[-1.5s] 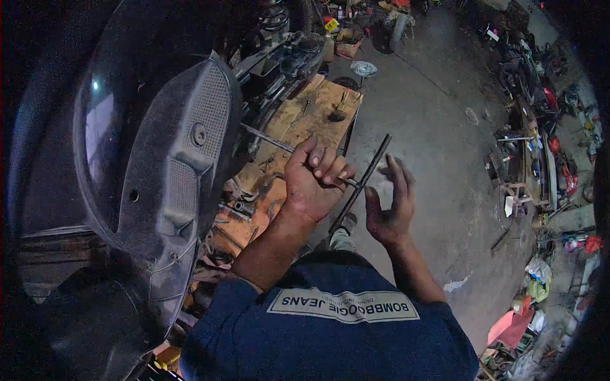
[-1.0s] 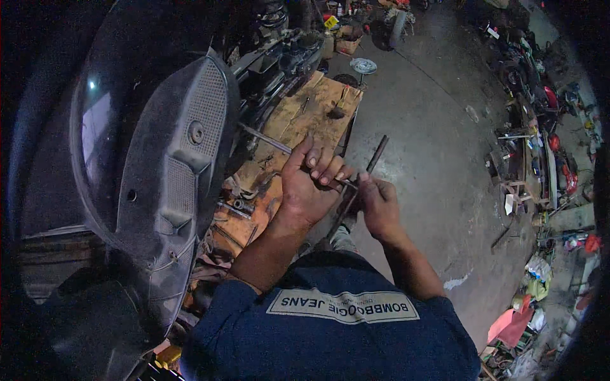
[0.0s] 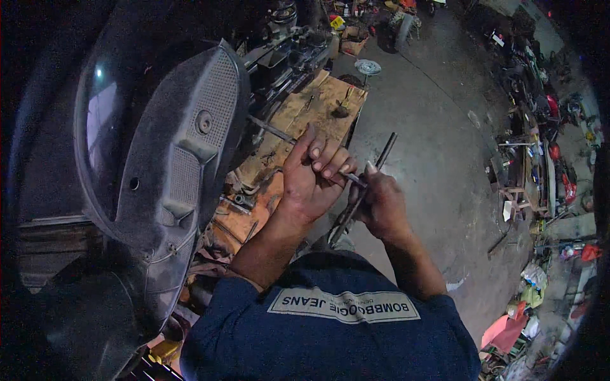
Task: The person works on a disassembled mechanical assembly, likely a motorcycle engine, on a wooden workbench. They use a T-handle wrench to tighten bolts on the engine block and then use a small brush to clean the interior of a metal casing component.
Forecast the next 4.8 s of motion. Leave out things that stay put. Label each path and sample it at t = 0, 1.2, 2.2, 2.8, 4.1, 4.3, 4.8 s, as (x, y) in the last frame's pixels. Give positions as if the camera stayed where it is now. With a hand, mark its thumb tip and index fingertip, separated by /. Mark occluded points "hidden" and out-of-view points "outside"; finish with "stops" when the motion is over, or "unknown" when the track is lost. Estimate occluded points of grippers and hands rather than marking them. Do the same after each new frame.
T-handle wrench: (311, 150) (308, 149) (310, 150) (310, 147) (338, 179) (336, 182) (319, 165)
left hand: (306, 125)/(310, 155) (306, 123)/(311, 153) (306, 124)/(314, 146) (306, 130)/(332, 126) (369, 173)/(384, 170) (359, 178)/(370, 183) (314, 161)/(324, 160)
right hand: (367, 167)/(357, 190) (359, 171)/(359, 177) (363, 169)/(357, 148) (366, 163)/(367, 159) (404, 177)/(402, 163) (390, 182)/(387, 181) (390, 151)/(387, 150)

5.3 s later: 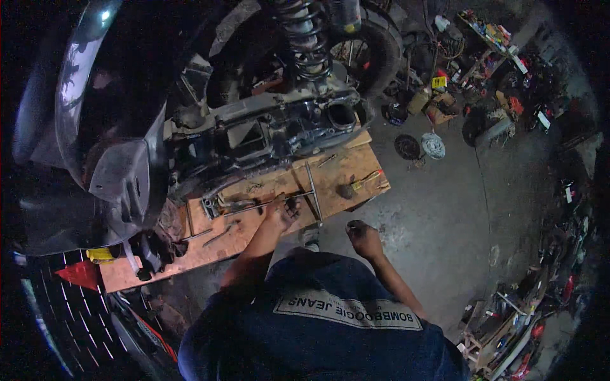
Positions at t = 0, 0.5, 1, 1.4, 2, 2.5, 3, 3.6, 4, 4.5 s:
T-handle wrench: (269, 203) (277, 183) (273, 183) (268, 184) (248, 187) stops
small paintbrush with red-tipped wooden handle: (360, 184) (360, 184) (355, 175) (355, 176) (373, 158) (343, 99) (352, 89) (314, 105) (307, 133) (313, 141)
left hand: (283, 192)/(291, 195) (288, 163)/(295, 163) (278, 182)/(285, 177) (278, 229)/(275, 224) (239, 167)/(223, 152) (245, 166)/(230, 153) stops
right hand: (351, 228)/(354, 224) (353, 177)/(359, 177) (345, 183)/(353, 186) (347, 171)/(354, 173) (371, 156)/(372, 149) (350, 92)/(354, 90) (359, 84)/(360, 84) (315, 109)/(316, 99) (306, 127)/(303, 123) (311, 130)/(308, 128)

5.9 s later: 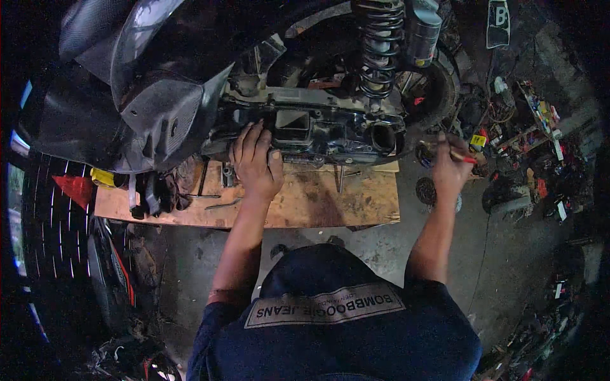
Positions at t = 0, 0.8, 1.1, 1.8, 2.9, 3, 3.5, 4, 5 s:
small paintbrush with red-tipped wooden handle: (446, 151) (408, 118) (434, 126) (416, 125) (418, 128) (439, 126) (432, 135) (415, 138) (418, 133)
left hand: (276, 149)/(268, 131) (277, 148)/(268, 131) (276, 149)/(268, 132) (276, 149)/(269, 130) (274, 149)/(267, 130) (274, 149)/(265, 131) (270, 151)/(262, 131) (243, 161)/(232, 140) (228, 156)/(215, 145)
right hand: (433, 139)/(434, 138) (409, 109)/(408, 117) (438, 112)/(434, 125) (414, 123)/(417, 127) (419, 125)/(421, 128) (438, 122)/(436, 124) (441, 131)/(446, 126) (421, 132)/(422, 134) (421, 132)/(421, 131)

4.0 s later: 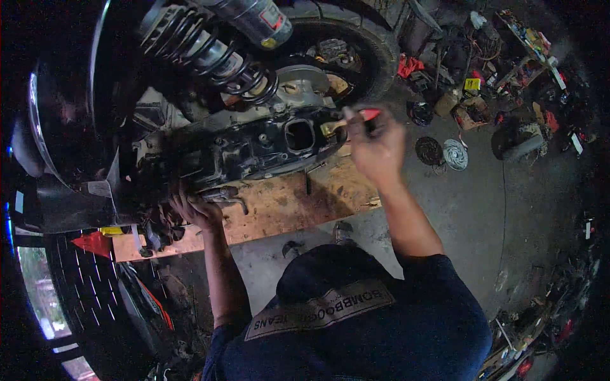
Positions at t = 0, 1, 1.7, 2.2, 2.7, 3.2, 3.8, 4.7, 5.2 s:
small paintbrush with red-tipped wooden handle: (345, 121) (346, 114) (346, 147) (346, 143) (333, 144) (345, 144) (334, 145) (334, 169) (402, 116)
left hand: (193, 197)/(181, 180) (188, 191)/(172, 187) (191, 196)/(176, 187) (186, 198)/(173, 189) (203, 194)/(177, 193) (199, 194)/(170, 192) (201, 207)/(166, 204) (208, 202)/(173, 198) (213, 196)/(181, 188)
right hand: (349, 113)/(355, 112) (348, 112)/(352, 109) (356, 140)/(344, 144) (361, 137)/(350, 141) (348, 135)/(337, 137) (358, 131)/(350, 133) (353, 137)/(349, 137) (343, 164)/(343, 161) (430, 121)/(425, 117)

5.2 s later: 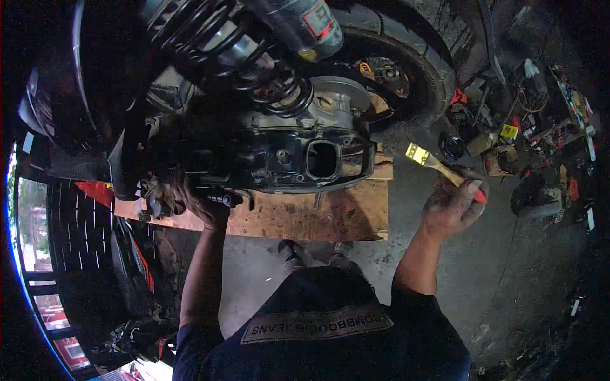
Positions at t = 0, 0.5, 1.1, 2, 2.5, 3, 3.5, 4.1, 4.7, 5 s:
small paintbrush with red-tipped wooden handle: (438, 166) (387, 159) (400, 147) (335, 153) (293, 150) (188, 189) (192, 205) (202, 197) (257, 217) (222, 199)
left hand: (219, 190)/(189, 173) (210, 187)/(194, 164) (202, 186)/(200, 161) (203, 185)/(204, 161) (221, 201)/(204, 184) (216, 241)/(217, 237) (215, 262)/(214, 257) (221, 266)/(220, 259) (226, 267)/(224, 259) (233, 265)/(231, 255)
right hand: (465, 181)/(461, 174) (412, 165)/(418, 157) (391, 141)/(396, 137) (333, 139)/(340, 139) (254, 158)/(269, 155) (187, 192)/(189, 178) (185, 208)/(178, 198) (191, 203)/(198, 191) (237, 214)/(243, 198) (206, 198)/(205, 190)

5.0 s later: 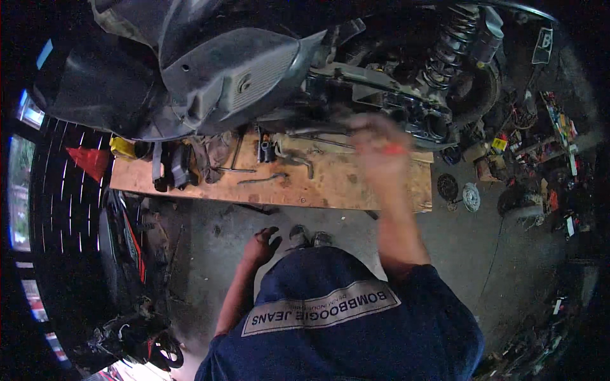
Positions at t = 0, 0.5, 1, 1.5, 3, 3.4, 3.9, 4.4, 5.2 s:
small paintbrush with red-tipped wooden handle: (374, 139) (409, 112) (461, 95) (439, 90) (292, 169) stops
long dark plastic casing cover: (158, 164) (158, 164) (158, 164) (158, 164) (158, 164) (168, 157) (161, 177) (163, 198) (242, 202)
left hand: (279, 240)/(275, 230) (282, 235)/(279, 225) (248, 225)/(247, 216) (235, 219)/(236, 210) (166, 168)/(152, 162) (173, 160)/(174, 163) (177, 205)/(168, 202) (184, 226)/(173, 226) (248, 244)/(258, 224)
right hand: (360, 134)/(358, 126) (395, 110)/(388, 108) (439, 97)/(438, 96) (430, 82)/(432, 73) (300, 181)/(297, 181) (273, 197)/(276, 207) (271, 201)/(274, 204) (259, 201)/(262, 199) (277, 230)/(275, 210)

